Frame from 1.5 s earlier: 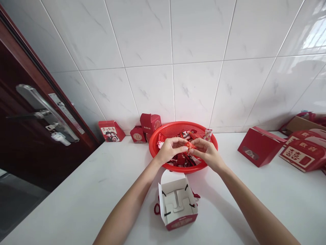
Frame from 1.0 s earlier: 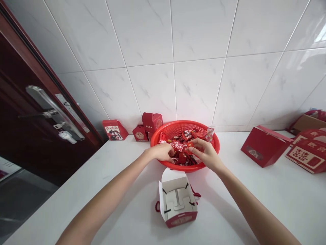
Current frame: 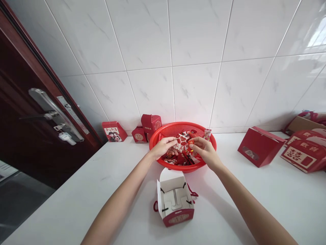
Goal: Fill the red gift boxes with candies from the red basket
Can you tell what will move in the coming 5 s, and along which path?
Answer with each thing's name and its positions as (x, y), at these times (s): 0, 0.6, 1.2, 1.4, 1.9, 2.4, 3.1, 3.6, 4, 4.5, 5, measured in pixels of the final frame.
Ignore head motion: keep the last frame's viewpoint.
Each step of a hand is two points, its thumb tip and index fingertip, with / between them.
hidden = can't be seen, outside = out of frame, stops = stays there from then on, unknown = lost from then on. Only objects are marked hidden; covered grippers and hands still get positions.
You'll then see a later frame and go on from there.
red and white giraffe-pattern candy packet: (182, 141) (185, 140) (186, 140) (186, 140) (186, 141) (186, 140) (184, 144) (183, 143) (184, 147) (183, 147) (183, 149)
left hand: (182, 141)/(179, 145) (186, 146)/(185, 141) (189, 149)/(186, 140) (189, 149)/(185, 139) (190, 150)/(187, 144) (191, 148)/(188, 149) (188, 143)/(186, 145) (188, 142)/(181, 149) (187, 140)/(185, 144) (186, 140)/(184, 146) (185, 139)/(185, 143)
right hand: (188, 144)/(190, 144) (189, 142)/(192, 143) (188, 146)/(192, 142) (188, 146)/(191, 142) (188, 148)/(192, 142) (188, 149)/(192, 142) (187, 151)/(189, 145) stops

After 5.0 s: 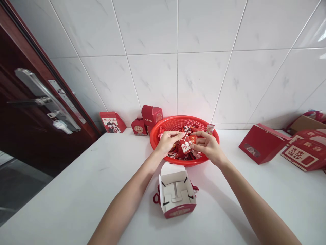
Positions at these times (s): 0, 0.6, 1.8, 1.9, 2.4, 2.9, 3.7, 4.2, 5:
small orange-red wrapped candy: (193, 139) (196, 136) (198, 133) (198, 134) (198, 134) (198, 133) (200, 132) (199, 133) (207, 128)
red and white giraffe-pattern candy packet: (186, 143) (188, 137) (190, 134) (190, 134) (190, 134) (190, 133) (191, 133) (191, 133) (198, 129)
red candy packet with multicolored print: hidden (173, 148) (172, 138) (171, 134) (169, 130) (171, 126) hidden hidden hidden
pale pink and white candy packet: hidden hidden hidden hidden (165, 139) (173, 135) (172, 128) (171, 136) hidden
left hand: (188, 133)/(187, 137) (182, 128)/(183, 129) (173, 131)/(171, 136) (171, 127)/(170, 133) (165, 127)/(168, 126) (170, 139)/(175, 137) (174, 128)/(173, 128) (173, 136)/(175, 124) (164, 138)/(165, 131)
right hand: (189, 145)/(191, 137) (192, 140)/(193, 134) (193, 137)/(197, 136) (193, 137)/(197, 136) (193, 137)/(196, 135) (193, 136)/(196, 134) (194, 135)/(196, 133) (195, 136)/(197, 134) (201, 132)/(205, 130)

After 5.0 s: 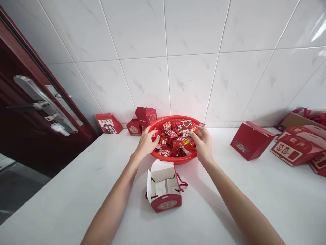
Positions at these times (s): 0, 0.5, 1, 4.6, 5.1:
small orange-red wrapped candy: (195, 127) (200, 126) (212, 120) (174, 145) (175, 143)
red and white giraffe-pattern candy packet: (186, 128) (191, 126) (203, 120) (176, 152) (176, 151)
left hand: (157, 137)/(159, 131) (163, 138)/(167, 138) (168, 141)/(171, 142) (177, 147)/(176, 145) (179, 146)/(178, 144)
right hand: (189, 131)/(194, 129) (194, 128)/(201, 128) (206, 122)/(212, 121) unknown

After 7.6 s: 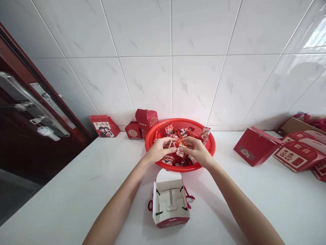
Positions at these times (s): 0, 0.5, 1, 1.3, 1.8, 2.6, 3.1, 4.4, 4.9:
small orange-red wrapped candy: (181, 143) (198, 130) (202, 129) (203, 128) (203, 129) stops
red and white giraffe-pattern candy packet: (178, 149) (192, 133) (196, 131) (196, 131) (197, 132) (195, 132) stops
red candy packet with yellow mark: (192, 148) (192, 148) (188, 146) (171, 130) (171, 129) hidden hidden hidden hidden
dark red candy packet with round white emblem: hidden hidden hidden hidden hidden (181, 144) hidden hidden (178, 151)
left hand: (179, 149)/(178, 140) (181, 149)/(182, 146) (187, 155)/(184, 148) (168, 135)/(170, 128) (183, 155)/(187, 158) (179, 150)/(184, 143) (176, 152)/(179, 148) unknown
right hand: (177, 148)/(180, 144) (193, 132)/(197, 132) (199, 130)/(201, 130) (199, 130)/(201, 130) (199, 130)/(201, 130) (198, 130)/(200, 130) stops

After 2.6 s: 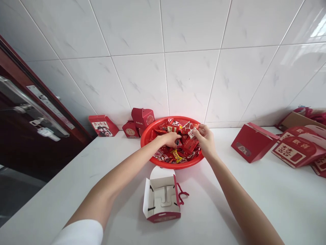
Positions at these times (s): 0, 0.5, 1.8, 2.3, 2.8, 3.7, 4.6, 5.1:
small orange-red wrapped candy: (196, 126) (196, 127) (195, 127) (195, 128) (195, 128) (189, 129) (184, 134) (181, 134)
red and white giraffe-pattern candy packet: (190, 129) (190, 131) (190, 131) (189, 131) (189, 132) (184, 135) (177, 134) (175, 136)
dark red candy packet with round white emblem: (178, 142) hidden hidden (175, 149) (176, 146) (180, 132) (176, 141) (178, 143)
left hand: (176, 148)/(181, 141) (173, 149)/(176, 146) unknown
right hand: (192, 128)/(195, 128) (191, 129)/(195, 128) (191, 130)/(194, 129) (191, 130)/(194, 129) (191, 130)/(194, 129) (185, 130)/(189, 131) (178, 141)/(184, 132) (179, 140)/(182, 132)

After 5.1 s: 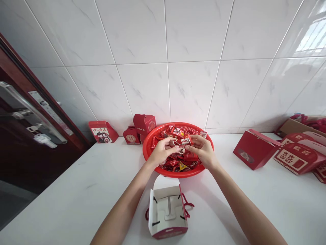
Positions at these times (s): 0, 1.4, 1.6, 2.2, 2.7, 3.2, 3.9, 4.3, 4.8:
small orange-red wrapped candy: (185, 141) (192, 135) (192, 135) (192, 135) (192, 135) (192, 135) (190, 136) (189, 137) (187, 139)
red and white giraffe-pattern candy packet: (178, 142) (186, 136) (186, 137) (186, 136) (186, 138) (186, 137) (185, 139) (184, 140) (182, 142)
dark red candy packet with round white emblem: (181, 150) (186, 142) (185, 143) (185, 143) (185, 143) (185, 143) (184, 145) (183, 147) (182, 148)
left hand: (183, 148)/(180, 142) (172, 155)/(178, 153) (168, 154)/(173, 153) (166, 146)/(169, 147) (175, 157)/(180, 154) (178, 147)/(179, 149) (171, 140)/(172, 138) (176, 144)/(172, 141) (176, 146)/(176, 138)
right hand: (183, 146)/(185, 139) (191, 137)/(192, 133) (191, 138)/(193, 134) (191, 138)/(193, 134) (190, 138)/(192, 134) (191, 138)/(193, 134) (189, 139)/(192, 136) (188, 139)/(190, 136) (186, 141)/(189, 137)

